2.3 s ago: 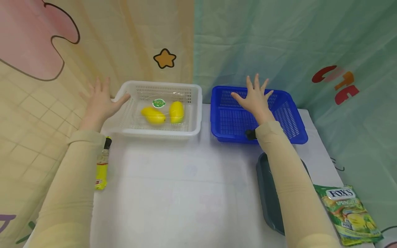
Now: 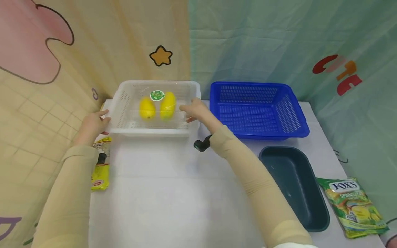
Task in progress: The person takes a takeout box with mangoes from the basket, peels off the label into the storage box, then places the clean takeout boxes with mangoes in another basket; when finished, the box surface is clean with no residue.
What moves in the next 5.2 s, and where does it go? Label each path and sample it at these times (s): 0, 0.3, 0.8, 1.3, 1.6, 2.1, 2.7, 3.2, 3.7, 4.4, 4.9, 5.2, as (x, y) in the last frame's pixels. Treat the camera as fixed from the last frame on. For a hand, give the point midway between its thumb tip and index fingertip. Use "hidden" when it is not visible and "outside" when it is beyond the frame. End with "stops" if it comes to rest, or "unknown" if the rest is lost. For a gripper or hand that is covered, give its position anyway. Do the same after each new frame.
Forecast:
clear plastic takeout box with mangoes: (159, 105) (176, 107) (202, 172) (204, 168) stops
round green and white label sticker: (157, 96) (177, 100) (200, 165) (202, 161) (202, 161) (201, 161) (201, 162) (202, 161) (201, 161) (201, 161) (202, 162) (210, 153)
left hand: (105, 113) (105, 113) (105, 113) (106, 112) (106, 113) (148, 141) (174, 161) stops
right hand: (184, 105) (211, 109) (236, 169) (234, 171) (233, 170) (233, 170) (233, 171) (234, 168) (207, 153) (195, 161) (196, 159) (213, 151)

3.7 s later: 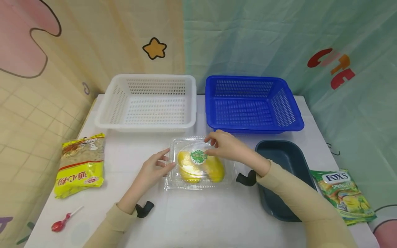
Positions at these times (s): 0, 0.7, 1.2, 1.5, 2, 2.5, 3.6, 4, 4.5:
clear plastic takeout box with mangoes: (200, 163) (201, 163) (200, 164) (201, 163) (201, 163) (201, 163) (201, 164) (201, 164) (215, 137)
round green and white label sticker: (198, 157) (199, 157) (199, 158) (207, 148) (268, 154) (266, 163) stops
left hand: (170, 158) (170, 158) (170, 158) (170, 158) (170, 158) (169, 158) (170, 158) (170, 158) (176, 128)
right hand: (204, 149) (192, 157) (193, 155) (210, 146) (272, 152) (276, 160) (301, 108) (298, 109) (298, 110)

